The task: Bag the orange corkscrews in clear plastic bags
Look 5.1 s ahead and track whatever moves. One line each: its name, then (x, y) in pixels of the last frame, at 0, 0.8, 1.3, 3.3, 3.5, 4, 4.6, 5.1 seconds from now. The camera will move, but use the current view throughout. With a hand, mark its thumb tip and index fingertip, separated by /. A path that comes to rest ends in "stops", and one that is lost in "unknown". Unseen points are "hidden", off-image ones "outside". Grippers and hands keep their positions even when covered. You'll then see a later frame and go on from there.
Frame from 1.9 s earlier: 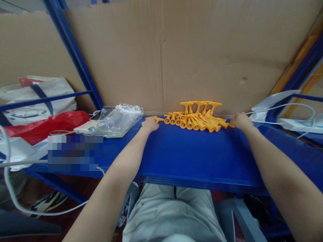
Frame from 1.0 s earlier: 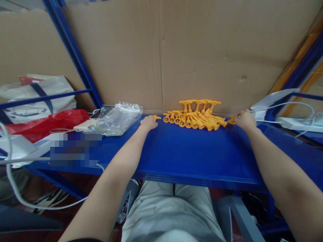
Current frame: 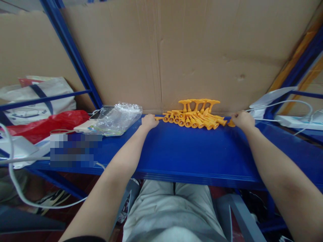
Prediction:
orange T-handle corkscrew: (157, 118) (157, 119) (158, 120) (161, 117) (161, 117) (164, 110) (172, 117) (171, 116)
orange corkscrew sleeve: (232, 122) (231, 122) (231, 122) (234, 120) (234, 120) (225, 108) (195, 120) (192, 120)
left hand: (157, 120)/(154, 119) (153, 121)/(154, 120) (156, 122)/(159, 121) (162, 121)/(161, 122) (161, 121)/(161, 121) (164, 114)/(167, 112) (169, 117)/(172, 115) (167, 117)/(170, 115)
right hand: (233, 114)/(235, 117) (233, 114)/(234, 116) (233, 114)/(234, 116) (229, 125)/(231, 123) (229, 124)/(232, 124) (223, 112)/(224, 108) (194, 122)/(192, 120) (191, 122)/(189, 120)

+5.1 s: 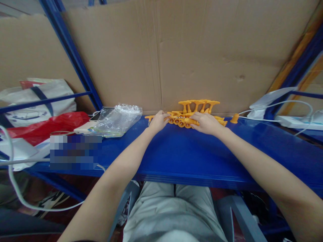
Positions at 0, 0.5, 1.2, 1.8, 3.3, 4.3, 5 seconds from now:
orange T-handle corkscrew: (172, 117) (171, 117) (176, 119) stops
left hand: (167, 118)/(170, 116) (167, 118)/(169, 116) (173, 120)/(177, 118) (176, 122)/(177, 121) stops
right hand: (191, 123)/(189, 120) (192, 123)/(191, 119) (190, 122)/(187, 119) (190, 123)/(184, 118) (190, 115)/(189, 123) (188, 113)/(194, 123) (188, 117)/(191, 124)

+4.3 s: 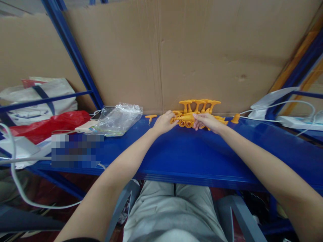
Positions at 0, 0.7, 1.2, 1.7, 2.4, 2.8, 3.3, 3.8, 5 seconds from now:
orange T-handle corkscrew: (177, 118) (177, 119) (177, 119) (182, 104) (185, 113) (184, 113) stops
orange T-handle corkscrew: (151, 118) (151, 118) (151, 118) (151, 118) (151, 118) (159, 123) stops
orange corkscrew sleeve: (188, 118) (188, 119) (188, 118) (196, 107) (196, 115) (194, 117) stops
left hand: (177, 120)/(175, 120) (177, 121)/(175, 121) (176, 120)/(174, 121) (170, 115)/(171, 107) (155, 123)/(155, 122) (159, 122)/(160, 123) (158, 122)/(160, 124) (159, 123)/(160, 124) (155, 125)/(156, 122)
right hand: (189, 113)/(194, 123) (189, 117)/(192, 124) (189, 116)/(188, 118) (197, 110)/(199, 106) (195, 117)/(200, 118) (193, 121)/(195, 115) (203, 113)/(200, 110) (232, 122)/(231, 117) unknown

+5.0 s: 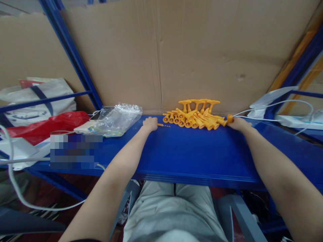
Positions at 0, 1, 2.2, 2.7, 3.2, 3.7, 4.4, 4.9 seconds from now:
orange T-handle corkscrew: (160, 125) (173, 118) stops
orange corkscrew sleeve: hidden (197, 118) (190, 118) stops
left hand: (155, 125)/(156, 122) (168, 120)/(171, 117) (174, 122)/(175, 118) (175, 121)/(175, 120) (174, 121)/(175, 117) stops

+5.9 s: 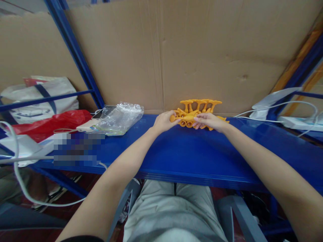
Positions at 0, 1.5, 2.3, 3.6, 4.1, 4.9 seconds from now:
orange T-handle corkscrew: (176, 118) (185, 103) (184, 110) (178, 108) stops
orange corkscrew sleeve: (190, 118) (198, 107) (195, 115) (190, 114) stops
left hand: (179, 120)/(175, 117) (172, 118)/(171, 110) (170, 119)/(171, 116) (147, 121)/(136, 117) (148, 121)/(136, 117) (142, 121)/(138, 116)
right hand: (191, 118)/(192, 123) (197, 112)/(197, 104) (199, 120)/(195, 112) stops

